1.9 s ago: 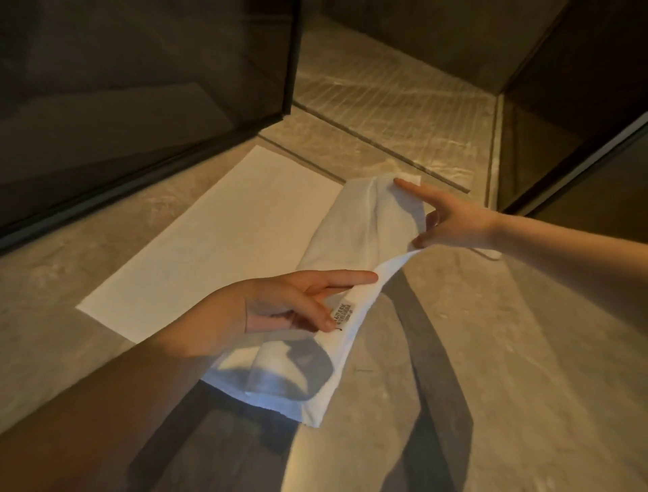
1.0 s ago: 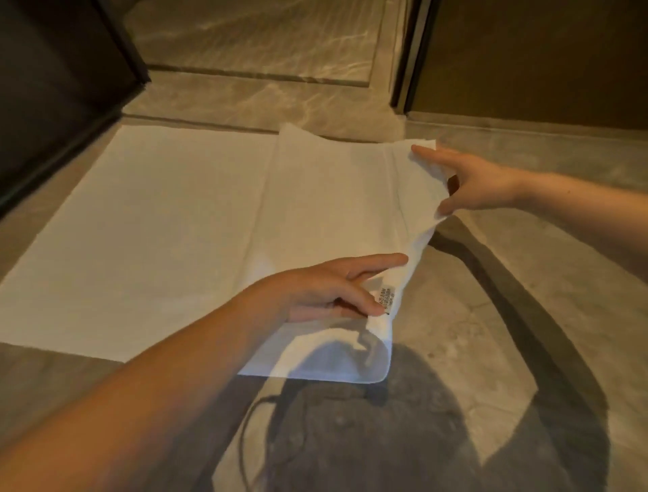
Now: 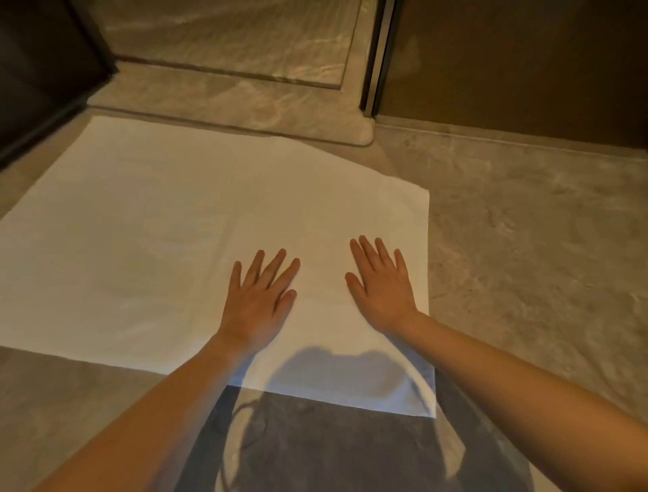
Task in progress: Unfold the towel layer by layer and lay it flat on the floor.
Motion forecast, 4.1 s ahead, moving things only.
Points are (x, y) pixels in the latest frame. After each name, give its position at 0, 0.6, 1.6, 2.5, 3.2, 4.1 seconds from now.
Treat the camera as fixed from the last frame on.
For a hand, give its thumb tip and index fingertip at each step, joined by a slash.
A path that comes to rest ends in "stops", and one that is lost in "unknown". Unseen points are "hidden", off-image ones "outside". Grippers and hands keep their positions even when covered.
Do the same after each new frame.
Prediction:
white towel: (215, 249) (223, 249) (226, 246) (233, 241) stops
left hand: (292, 287)/(296, 257) (346, 248)/(348, 220) (345, 249)/(347, 221) (344, 249)/(346, 221) (167, 208)/(167, 182) (112, 209)/(119, 181)
right hand: (351, 274)/(355, 242) (418, 183)/(421, 176) (407, 182)/(407, 182) (375, 216)/(375, 192) (181, 201)/(194, 178) (177, 213)/(188, 186)

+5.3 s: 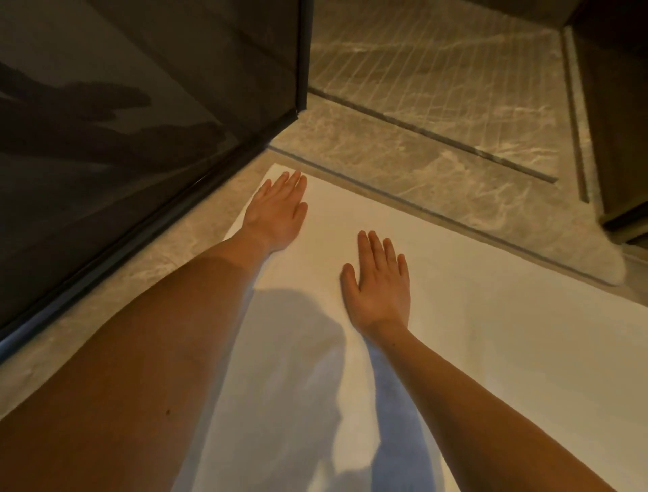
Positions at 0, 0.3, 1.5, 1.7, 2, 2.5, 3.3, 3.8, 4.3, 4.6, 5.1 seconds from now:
left hand: (301, 202)/(299, 176) (302, 267)/(309, 234) (249, 286)/(251, 247) (272, 407)/(289, 358) (198, 397)/(207, 339) (237, 417)/(248, 362) (236, 416)/(245, 360) (301, 354)/(310, 319) (308, 357)/(314, 315) stops
right hand: (351, 264)/(366, 232) (349, 265)/(364, 234) (334, 377)/(361, 335) (334, 378)/(362, 335) (335, 377)/(363, 335) (250, 409)/(270, 357) (279, 383)/(301, 337) (295, 390)/(307, 344) (386, 373)/(414, 335) (391, 326)/(411, 291) (473, 348)/(498, 318)

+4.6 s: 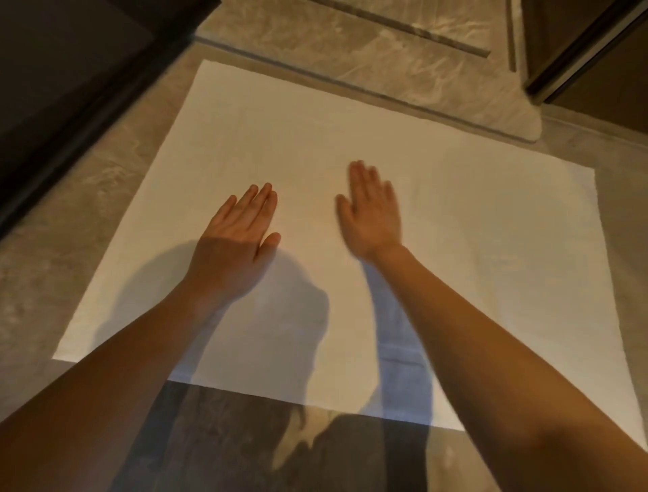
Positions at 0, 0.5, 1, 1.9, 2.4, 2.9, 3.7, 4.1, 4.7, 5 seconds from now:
left hand: (271, 230)/(269, 194) (271, 232)/(271, 194) (353, 193)/(356, 159) (354, 189)/(355, 155) (353, 192)/(353, 159) (364, 203)/(362, 165) (381, 245)/(390, 212) (382, 244)/(390, 209) (489, 376)/(497, 334) (489, 377)/(493, 333)
right hand: (343, 197)/(358, 165) (414, 205)/(434, 179) (406, 202)/(426, 175) (470, 178)/(483, 159) (371, 191)/(382, 162) (480, 234)/(498, 209) (527, 314)/(548, 290) (391, 308)/(415, 277) (514, 362)/(536, 334) (582, 379)/(605, 357)

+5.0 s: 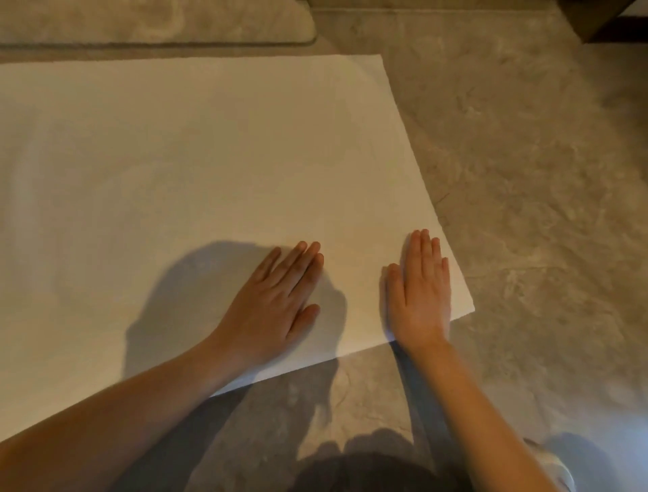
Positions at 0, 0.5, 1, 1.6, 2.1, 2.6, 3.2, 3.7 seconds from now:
left hand: (316, 303)/(315, 258) (315, 303)/(315, 258) (314, 271)/(313, 228) (308, 201)/(297, 165) (304, 199)/(298, 161) (149, 286)/(154, 244) (140, 296)/(137, 249) (137, 301)/(128, 253)
right hand: (396, 265)/(417, 235) (379, 200)/(388, 173) (356, 179)/(360, 148) (335, 125)/(335, 98) (325, 180)/(333, 150) (316, 181)/(331, 151) (235, 267)/(242, 226) (229, 268)/(240, 225)

